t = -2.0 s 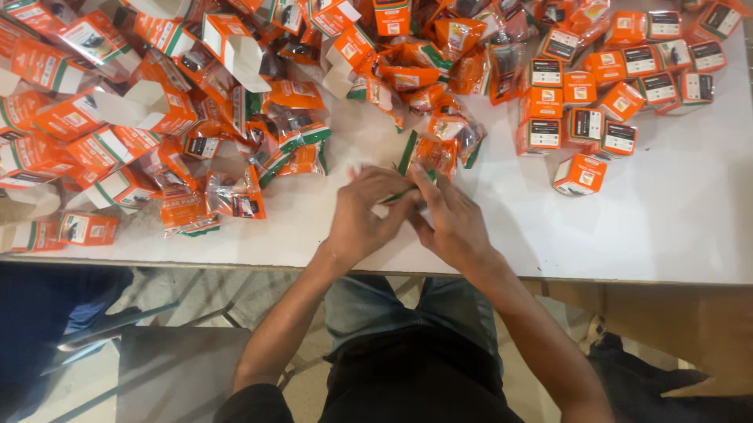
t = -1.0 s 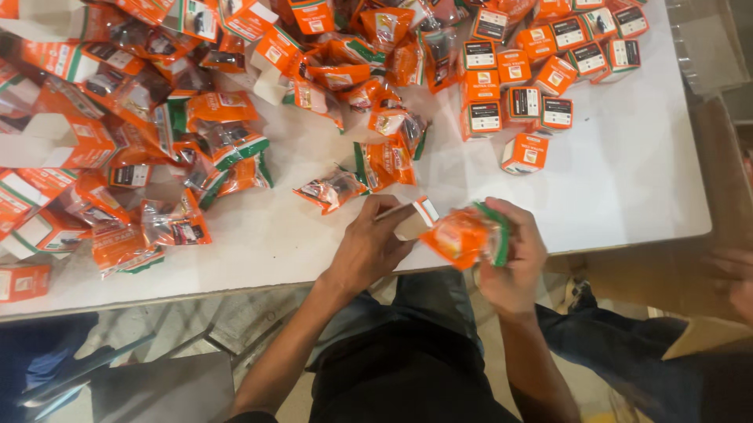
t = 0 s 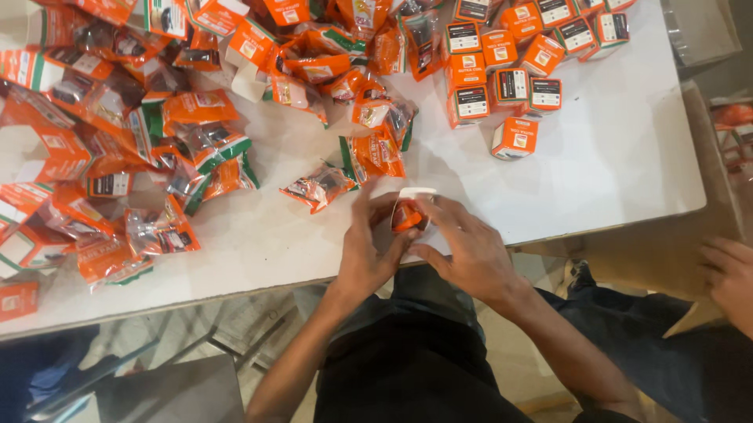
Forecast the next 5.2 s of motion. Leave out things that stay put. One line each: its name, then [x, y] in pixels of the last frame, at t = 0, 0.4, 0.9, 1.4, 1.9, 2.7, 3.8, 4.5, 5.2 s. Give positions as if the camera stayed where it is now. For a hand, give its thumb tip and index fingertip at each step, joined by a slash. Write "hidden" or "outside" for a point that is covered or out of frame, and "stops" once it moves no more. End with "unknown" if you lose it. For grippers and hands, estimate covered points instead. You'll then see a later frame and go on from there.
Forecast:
small orange carton: [408, 213] [407, 214] [414, 215] [414, 227] [409, 214] [406, 212] [506, 141] stops
small orange carton: hidden hidden hidden hidden hidden hidden [348, 147] [414, 229] [405, 215]
orange and green plastic packet: [318, 186] [318, 186] [318, 186] [318, 186] [318, 186] [318, 186] [444, 196] [417, 230] [403, 217]
left hand: [418, 235]/[392, 190] [411, 221]/[404, 208] [392, 243]/[404, 216] [394, 249]/[408, 232] [399, 241]/[398, 225] [390, 257]/[397, 242] [357, 176]/[328, 99] [406, 251]/[395, 203] [397, 240]/[385, 197]
right hand: [415, 250]/[421, 201] [415, 244]/[424, 215] [417, 241]/[414, 212] [425, 251]/[421, 224] [413, 234]/[413, 221] [412, 253]/[416, 241] [447, 180]/[453, 149] [423, 263]/[412, 226] [400, 242]/[411, 205]

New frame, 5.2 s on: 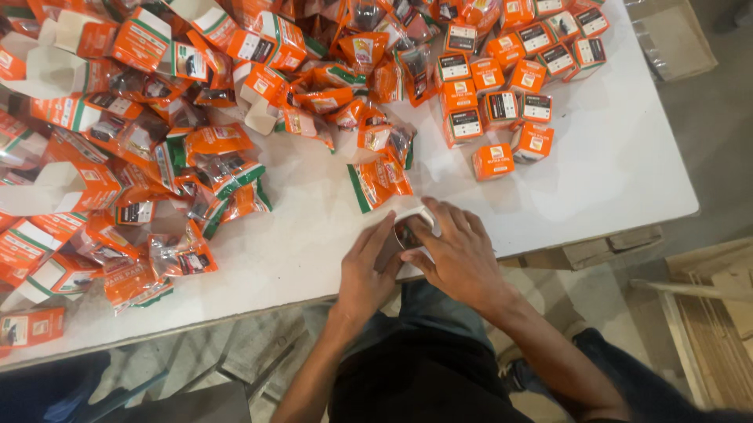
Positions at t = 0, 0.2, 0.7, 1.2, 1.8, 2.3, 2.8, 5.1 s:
small orange carton: [411, 230] [412, 235] [411, 237] [410, 234] [419, 238] [500, 157] stops
small orange carton: [271, 45] [271, 45] [271, 45] [271, 45] [271, 45] [271, 45] [274, 34] [381, 230]
orange and green plastic packet: [379, 182] [379, 182] [379, 182] [379, 182] [379, 182] [406, 181] [401, 230] hidden
left hand: [404, 256]/[391, 214] [407, 254]/[388, 222] [400, 253]/[409, 241] [404, 255]/[408, 239] [405, 269]/[415, 250] [354, 211]/[354, 198] [313, 19]/[274, 8] [399, 244]/[386, 200]
right hand: [407, 257]/[416, 221] [416, 260]/[421, 215] [419, 253]/[422, 243] [424, 251]/[417, 238] [430, 255]/[429, 247] [359, 230]/[365, 176] [376, 228]/[398, 219] [602, 317]/[569, 314]

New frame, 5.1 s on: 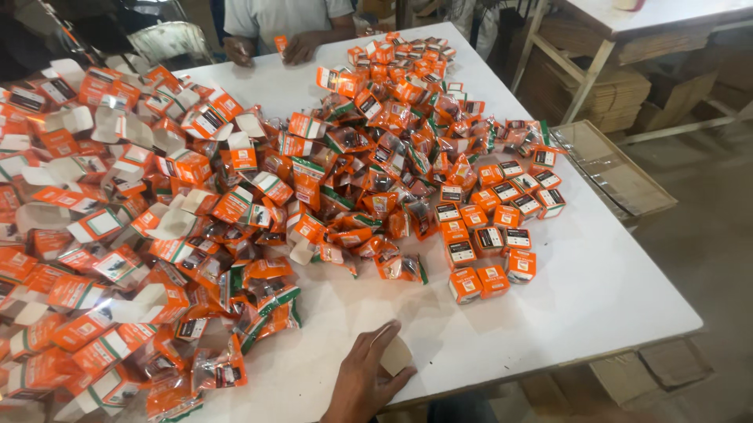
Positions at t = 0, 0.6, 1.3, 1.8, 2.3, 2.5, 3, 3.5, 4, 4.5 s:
small orange carton: [394, 356] [398, 359] [405, 359] [404, 359] [393, 344] [390, 347] [396, 369] [392, 357] [393, 365] [444, 293]
left hand: [411, 370]/[397, 324] [427, 372]/[395, 303] [426, 380]/[404, 310] [423, 381]/[374, 327] [392, 369]/[388, 335] [392, 374]/[390, 345] [390, 376]/[396, 354] [391, 379]/[392, 364] [401, 398]/[397, 371] [355, 281]/[354, 270]
right hand: outside [410, 369]/[406, 344] [403, 367]/[409, 347] [395, 402]/[403, 347] [403, 373]/[392, 342] [401, 377]/[395, 345] [404, 374]/[410, 359] [404, 372]/[400, 359] [406, 389]/[401, 374] [350, 298]/[347, 249]

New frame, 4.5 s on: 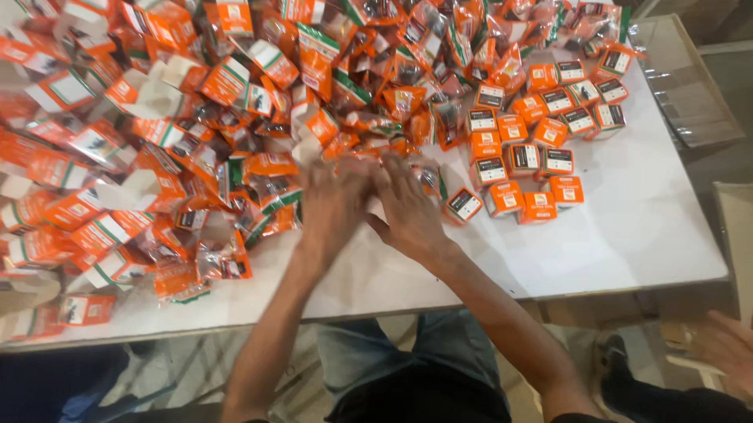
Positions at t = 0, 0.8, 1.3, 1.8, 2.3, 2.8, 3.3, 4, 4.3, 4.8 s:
small orange carton: [316, 129] [323, 148] [356, 231] [413, 280] [414, 274] [408, 271] [397, 271] [405, 263] stops
orange and green plastic packet: [356, 167] [408, 294] [445, 264] [426, 270] [416, 278] [408, 276] [390, 276] hidden hidden hidden
left hand: [369, 184]/[369, 173] [349, 169]/[334, 138] [351, 247]/[359, 191] [424, 305]/[422, 250] [425, 301]/[405, 242] [419, 297]/[400, 255] [403, 296]/[387, 259] [395, 292]/[399, 265] [400, 286]/[393, 282] [399, 293]/[402, 281]
right hand: [363, 202]/[366, 149] [386, 287]/[400, 294] [429, 286]/[436, 250] [418, 279]/[434, 255] [410, 305]/[416, 258] [412, 292]/[408, 263] [397, 286]/[397, 271] [408, 295]/[406, 263] [409, 283]/[413, 276] [412, 285]/[410, 271]

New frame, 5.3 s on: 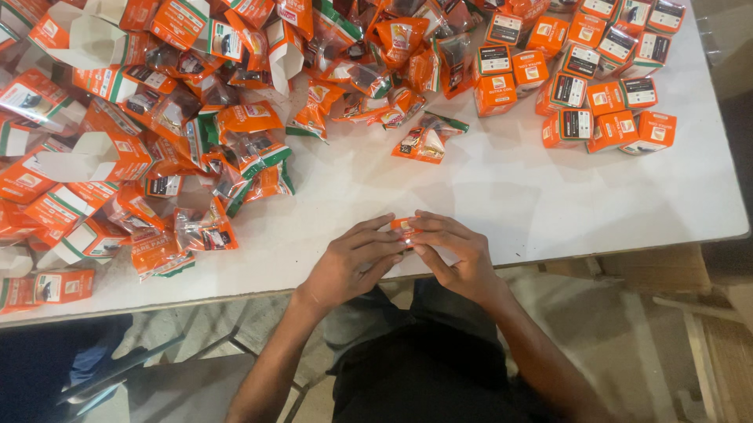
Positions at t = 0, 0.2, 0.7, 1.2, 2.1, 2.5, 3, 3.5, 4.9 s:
small orange carton: [402, 229] [404, 229] [411, 227] [503, 129] stops
small orange carton: [284, 53] [284, 53] [284, 53] [284, 53] [407, 200] [388, 205] [414, 225] [418, 224] [400, 229]
orange and green plastic packet: [428, 139] [428, 139] [428, 139] [434, 216] [445, 218] [451, 217] [445, 250] [421, 232] [407, 227]
left hand: [396, 261]/[401, 246] [397, 261]/[399, 247] [395, 258]/[405, 240] [427, 218]/[427, 198] [425, 208]/[436, 175] [412, 228]/[391, 170] [410, 249]/[419, 205] [411, 250]/[408, 201] [410, 250]/[403, 205]
right hand: [418, 245]/[413, 237] [419, 243]/[413, 236] [421, 246]/[420, 237] [416, 209]/[426, 168] [414, 213]/[427, 179] [427, 208]/[438, 178] [437, 254]/[440, 222] [413, 247]/[432, 211] [405, 233]/[410, 220]

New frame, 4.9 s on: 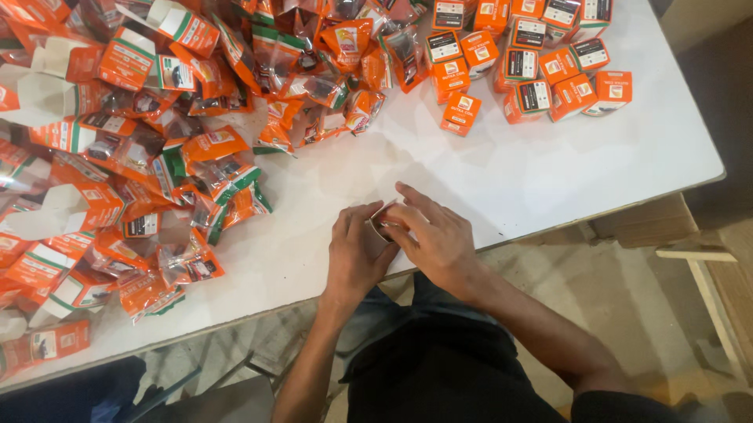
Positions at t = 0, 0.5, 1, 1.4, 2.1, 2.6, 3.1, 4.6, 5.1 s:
small orange carton: [381, 226] [386, 224] [388, 220] [393, 226] [395, 227] [442, 136] stops
small orange carton: [185, 26] [185, 26] [185, 26] [185, 26] [185, 26] [185, 26] [177, 21] [410, 218] [407, 220]
orange and green plastic packet: [322, 125] [322, 125] [322, 125] [322, 125] [322, 125] [324, 130] [431, 247] [413, 225] hidden
left hand: [395, 244]/[378, 202] [389, 243]/[362, 214] [385, 245]/[385, 216] [391, 242]/[383, 228] [393, 259]/[390, 243] [337, 154]/[336, 128] [227, 6]/outside [412, 255]/[394, 197] [406, 249]/[402, 221]
right hand: [385, 229]/[388, 215] [386, 262]/[387, 213] [403, 244]/[392, 220] [407, 241]/[407, 227] [407, 241]/[400, 233] [409, 217]/[407, 190] [413, 242]/[424, 232] [403, 273]/[403, 228] [410, 249]/[409, 221]

